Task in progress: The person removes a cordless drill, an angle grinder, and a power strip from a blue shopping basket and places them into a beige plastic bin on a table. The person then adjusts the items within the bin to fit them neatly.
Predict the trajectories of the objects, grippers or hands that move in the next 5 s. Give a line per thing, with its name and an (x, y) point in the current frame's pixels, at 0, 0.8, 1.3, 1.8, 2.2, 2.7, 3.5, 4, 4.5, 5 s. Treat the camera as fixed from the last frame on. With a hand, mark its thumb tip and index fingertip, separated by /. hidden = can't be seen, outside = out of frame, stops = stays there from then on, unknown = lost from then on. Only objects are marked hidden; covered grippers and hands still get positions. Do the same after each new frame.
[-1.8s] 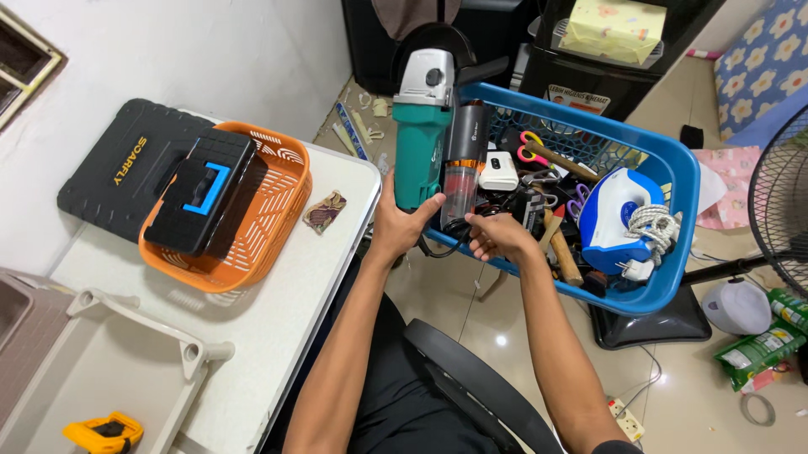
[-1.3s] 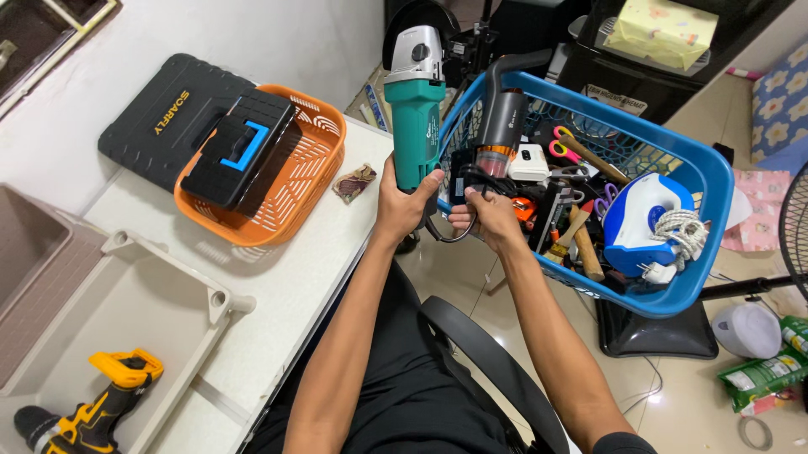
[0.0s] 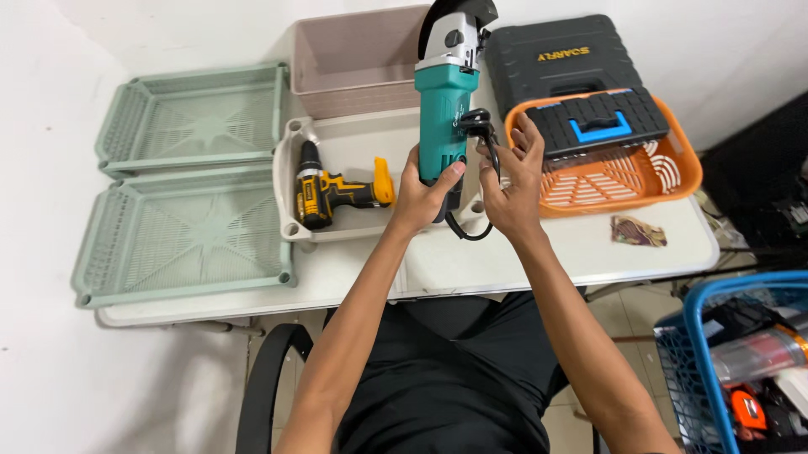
teal angle grinder with black cord: (444, 106) (352, 132) (357, 126) (386, 121) (375, 111) (363, 127) (359, 116) (365, 125) stops
left hand: (459, 166)/(446, 145) (379, 176)/(372, 165) (390, 175)/(375, 156) (408, 179)/(395, 158) (363, 154)/(352, 125) (306, 140)/(311, 139) (322, 144)/(302, 142) (327, 144)/(305, 140) (323, 154)/(314, 143) (326, 158)/(313, 142)
right hand: (488, 163)/(482, 146) (395, 166)/(399, 148) (390, 144)/(392, 137) (390, 158)/(400, 144) (390, 154)/(401, 105) (396, 143)/(379, 111) (391, 134)/(373, 104) (392, 143)/(379, 114) (390, 147)/(383, 112) (395, 135)/(395, 117)

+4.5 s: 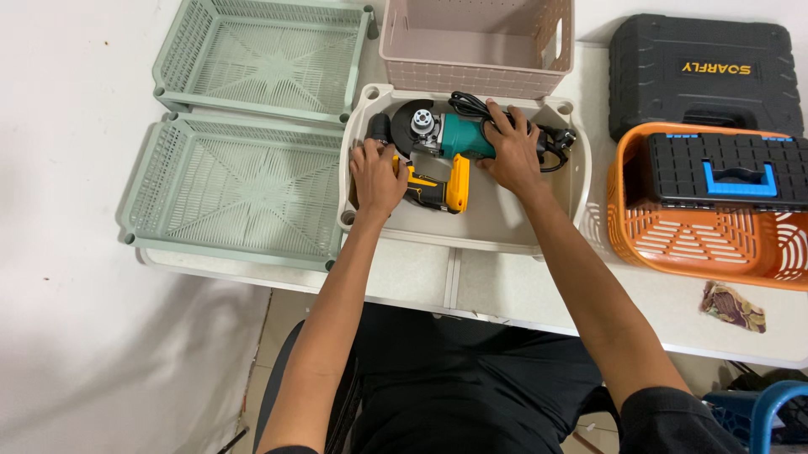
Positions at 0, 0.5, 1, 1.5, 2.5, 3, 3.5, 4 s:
teal angle grinder with black cord: (463, 135) (465, 138) (471, 137) (472, 135) (482, 139) (476, 139) (475, 138) (471, 134)
left hand: (402, 164)/(393, 149) (403, 168)/(392, 146) (482, 168)/(476, 146) (479, 175)/(481, 168) (471, 123)/(476, 107) (462, 151)/(473, 132) stops
right hand: (481, 168)/(484, 127) (494, 160)/(500, 139) (527, 176)/(544, 136) (549, 141)/(550, 128) (546, 137)/(563, 125) (547, 144)/(571, 143) (569, 156)/(572, 131) (570, 135)/(570, 129)

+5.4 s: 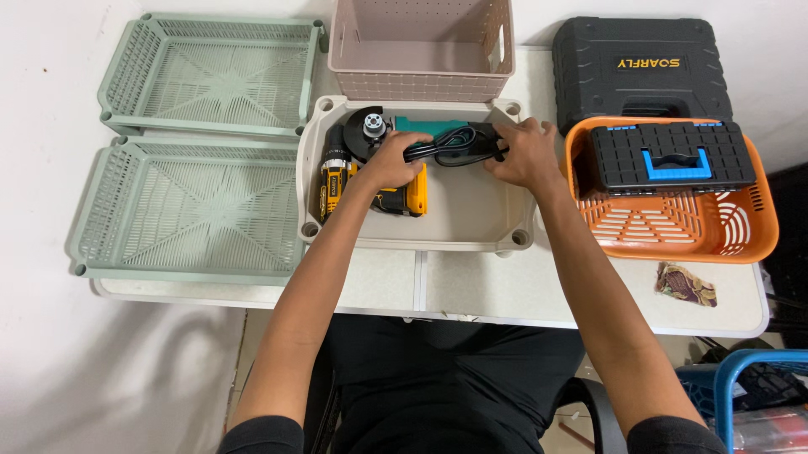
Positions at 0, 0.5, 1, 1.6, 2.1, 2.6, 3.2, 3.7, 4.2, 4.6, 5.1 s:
left hand: (415, 163)/(429, 142) (404, 164)/(430, 149) (414, 164)/(427, 153) (444, 179)/(450, 134) (445, 173)/(449, 142) (445, 167)/(447, 153) (433, 150)/(434, 148) (389, 181)/(393, 158) (401, 186)/(393, 168) (406, 198)/(400, 172) (420, 206)/(395, 181)
right hand: (489, 163)/(495, 135) (480, 165)/(491, 136) (492, 171)/(485, 141) (494, 170)/(479, 148) (497, 173)/(476, 155) (497, 170)/(483, 150) (461, 175)/(458, 159) (441, 169)/(421, 160) (480, 189)/(473, 152) (496, 184)/(485, 159) (499, 173)/(491, 148)

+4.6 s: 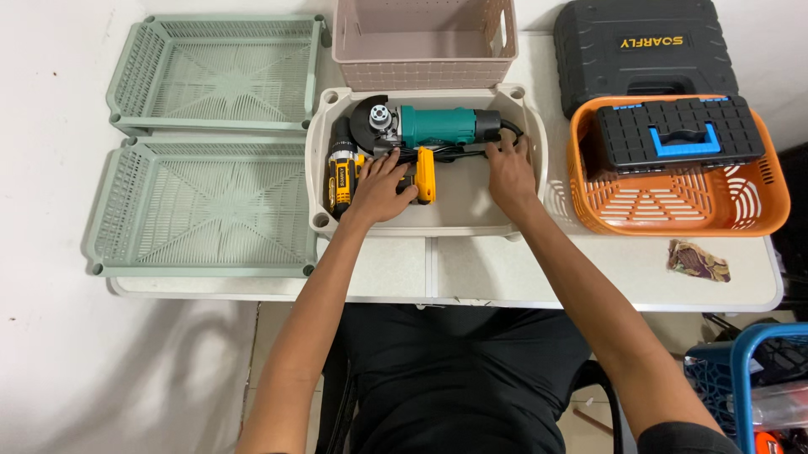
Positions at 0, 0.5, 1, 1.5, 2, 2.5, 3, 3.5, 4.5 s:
left hand: (414, 189)/(406, 165) (428, 196)/(402, 174) (442, 194)/(408, 162) (436, 193)/(411, 154) (430, 205)/(405, 170) (430, 206)/(406, 172) (428, 204)/(404, 170) (416, 175)/(401, 159) (394, 146)/(389, 116)
right hand: (502, 171)/(490, 146) (505, 159)/(495, 135) (484, 200)/(494, 155) (477, 205)/(485, 183) (469, 201)/(492, 184) (471, 189)/(480, 170) (460, 192)/(457, 150) (474, 141)/(475, 110) (475, 141)/(485, 101)

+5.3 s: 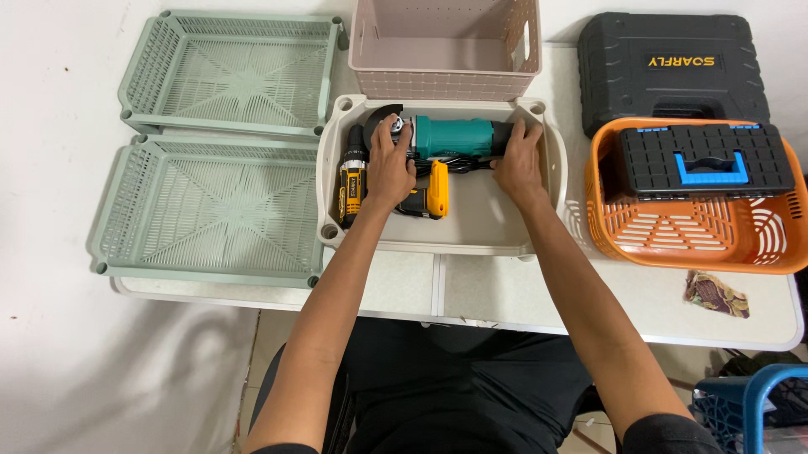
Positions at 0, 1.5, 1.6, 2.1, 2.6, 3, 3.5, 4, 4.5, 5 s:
left hand: (409, 163)/(407, 125) (396, 227)/(387, 199) (401, 232)/(386, 204) (396, 233)/(378, 204) (401, 232)/(383, 202) (461, 203)/(443, 156) (461, 187)/(453, 151) (458, 186)/(453, 154) (454, 185)/(453, 155) (449, 182)/(454, 158)
right hand: (494, 167)/(520, 120) (443, 210)/(454, 180) (432, 220)/(443, 193) (435, 240)/(447, 223) (463, 239)/(468, 215) (497, 217)/(514, 181) (489, 219)/(505, 175) (491, 176)/(518, 130) (487, 187)/(505, 136) (505, 222)/(507, 204)

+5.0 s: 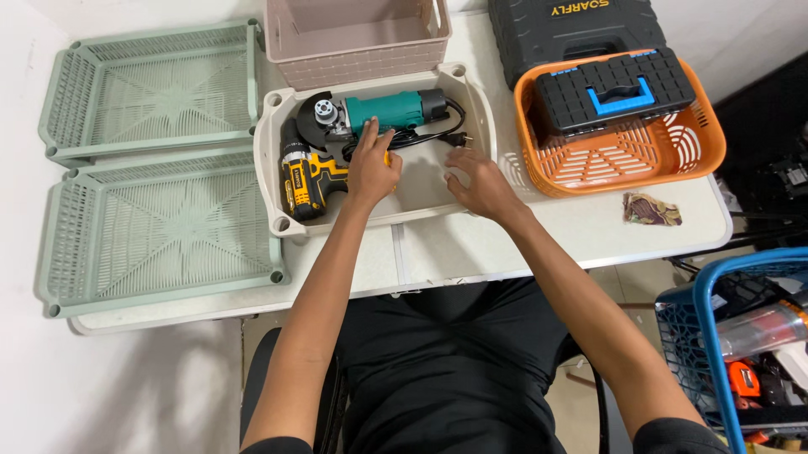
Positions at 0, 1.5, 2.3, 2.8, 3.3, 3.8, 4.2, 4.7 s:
left hand: (393, 153)/(393, 129) (558, 231)/(570, 210) (708, 335)/(736, 318) (749, 393)/(779, 382) (752, 387)/(792, 378) (764, 387)/(805, 376) (783, 387)/outside outside
right hand: (448, 178)/(448, 162) (560, 236)/(569, 208) (732, 346)/(745, 332) outside outside (786, 433)/outside (783, 428)/outside outside

